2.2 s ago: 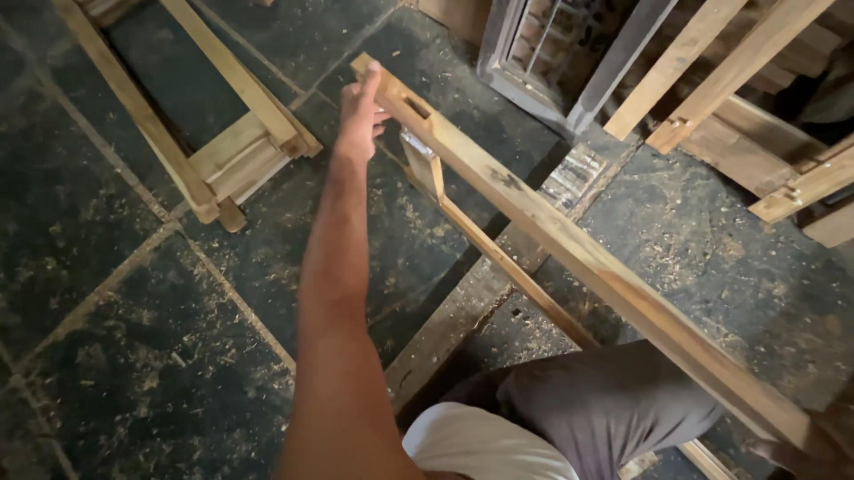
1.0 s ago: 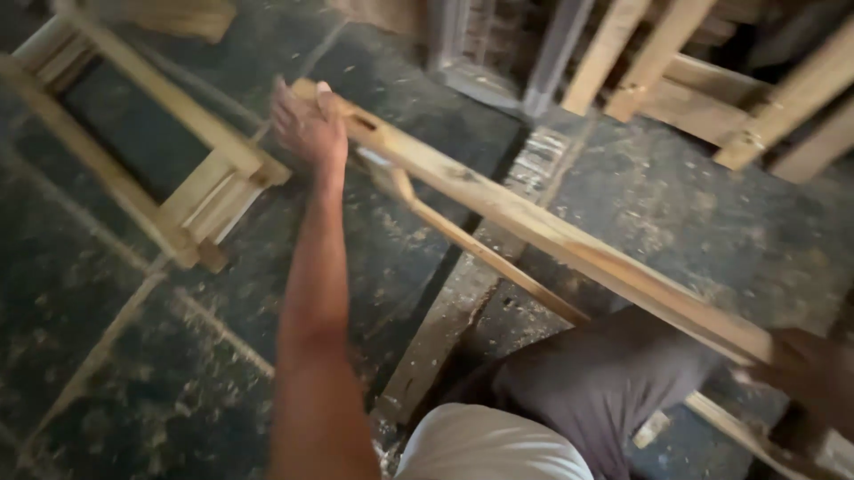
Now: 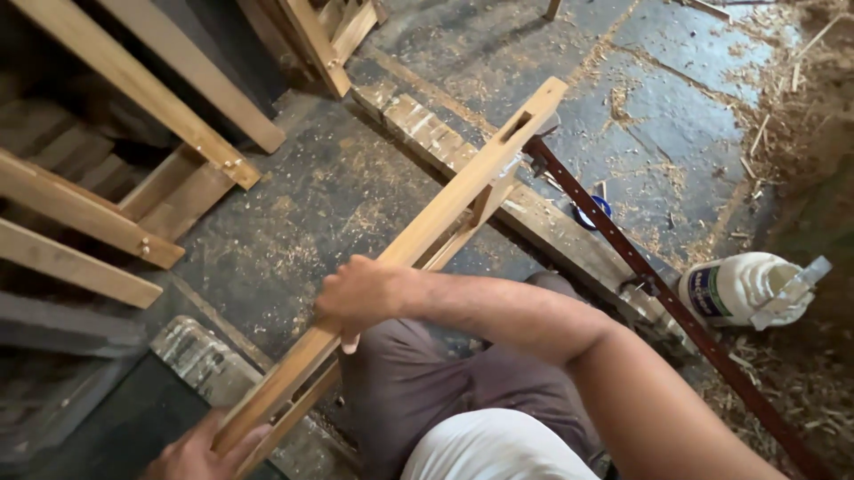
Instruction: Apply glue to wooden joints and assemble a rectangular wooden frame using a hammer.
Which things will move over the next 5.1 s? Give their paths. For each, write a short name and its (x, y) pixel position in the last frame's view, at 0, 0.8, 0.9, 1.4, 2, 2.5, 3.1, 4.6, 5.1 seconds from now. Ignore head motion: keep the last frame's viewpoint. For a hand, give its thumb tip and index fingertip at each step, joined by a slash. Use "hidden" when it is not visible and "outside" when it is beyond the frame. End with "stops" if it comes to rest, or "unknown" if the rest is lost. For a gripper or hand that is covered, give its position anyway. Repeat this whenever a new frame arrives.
wooden frame with long mortised rail: (300, 363) (298, 359) (296, 357) (283, 370) (310, 309) (319, 300) (323, 303) (361, 323) (393, 344)
left hand: (260, 428)/(238, 404) (242, 438)/(237, 423) (240, 438)/(232, 423) (241, 427)/(242, 407) (267, 381)/(243, 343) (265, 381)/(243, 345) (262, 396)/(244, 357) unknown
right hand: (352, 351)/(337, 325) (342, 350)/(329, 325) (345, 355)/(329, 326) (329, 332)/(326, 305) (463, 202)/(506, 161) (468, 206)/(505, 171) (471, 211)/(507, 174) (485, 215)/(517, 179) (512, 218)/(500, 216)

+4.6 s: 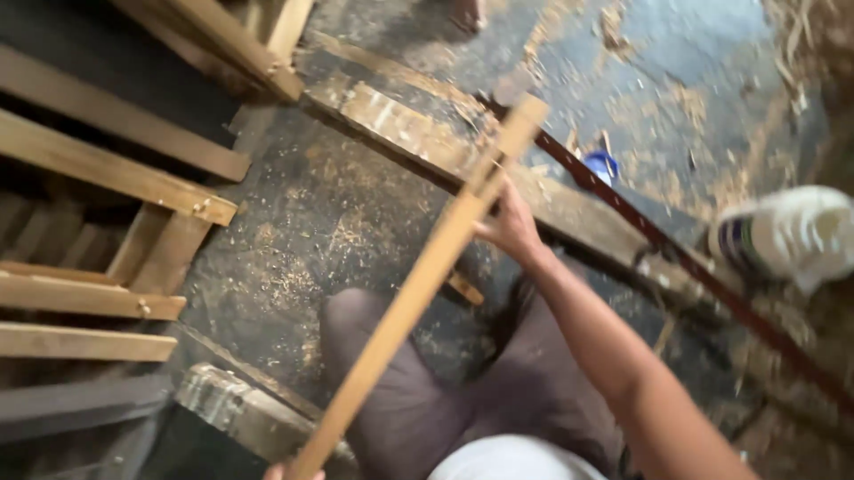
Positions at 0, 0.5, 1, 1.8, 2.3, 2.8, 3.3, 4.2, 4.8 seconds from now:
wooden frame with long mortised rail: (354, 389) (402, 381) (347, 410) (331, 407) (312, 431) (311, 364) (322, 399) (280, 464) outside
red-handled claw hammer: (606, 317) (606, 317) (606, 317) (606, 317) (606, 317) (606, 317) (618, 303) (637, 272) outside
right hand: (464, 224)/(492, 170) (503, 204)/(490, 202) (545, 116)/(512, 121) (240, 297)/(326, 282) (289, 350)/(339, 331) (641, 324)/(656, 333) (624, 317)/(634, 304) (629, 318)/(646, 324) outside

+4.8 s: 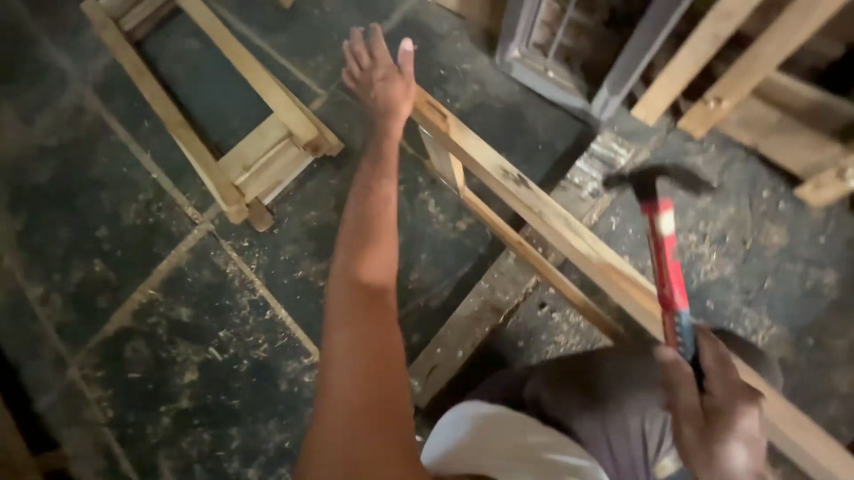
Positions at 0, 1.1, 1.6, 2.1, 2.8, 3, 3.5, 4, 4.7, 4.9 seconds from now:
wooden frame with long mortised rail: (621, 283) (600, 270) (629, 323) (745, 403) (725, 396) (722, 395) (713, 395) (714, 392) (708, 379) (707, 379)
red-handled claw hammer: (669, 267) (617, 244) outside outside outside outside outside outside outside outside
left hand: (405, 45)/(371, 25) (377, 70)/(358, 51) (434, 87)/(431, 77) (703, 413)/(778, 362) (702, 394)/(730, 356) (702, 395)/(730, 359) (693, 393)/(718, 355) (695, 391)/(722, 355) (695, 387)/(721, 348) (695, 388)/(719, 349)
right hand: (667, 358)/(685, 327) (584, 315)/(606, 289) outside outside outside outside outside outside outside outside

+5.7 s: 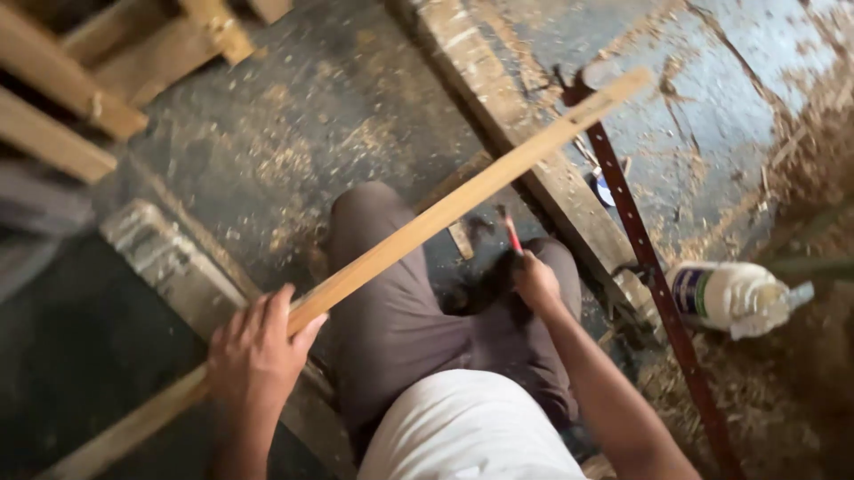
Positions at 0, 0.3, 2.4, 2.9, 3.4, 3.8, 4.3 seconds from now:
wooden frame with long mortised rail: (318, 301) (326, 294) hidden hidden (362, 261) (358, 338) (324, 338)
red-handled claw hammer: (514, 237) (459, 249) stops
right hand: (516, 271)/(517, 260) (536, 197)/(550, 179) (800, 285)/(836, 295) (774, 276)/(826, 266) (777, 280)/(801, 278) (713, 176)/(712, 170) (544, 167)/(528, 130)

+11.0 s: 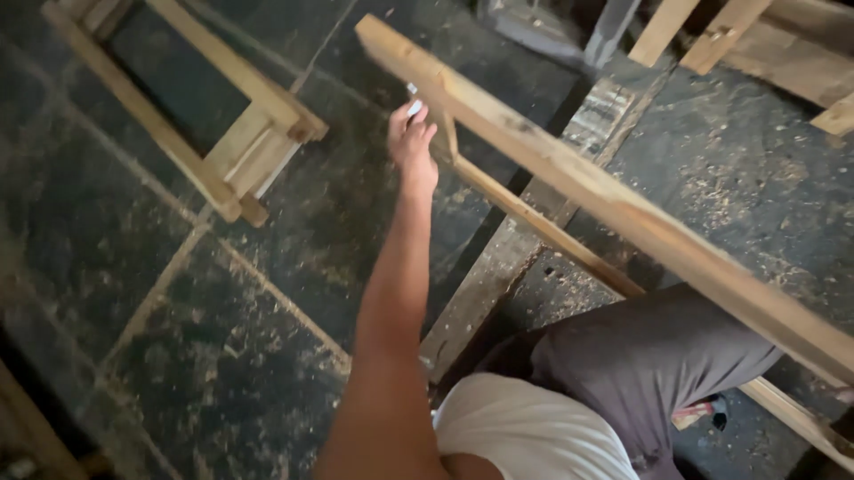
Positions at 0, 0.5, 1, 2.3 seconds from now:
wooden frame with long mortised rail: hidden (674, 286) (674, 286) (758, 390)
left hand: (422, 122)/(416, 103) (661, 194)/(676, 146) (722, 291)/(762, 250) outside

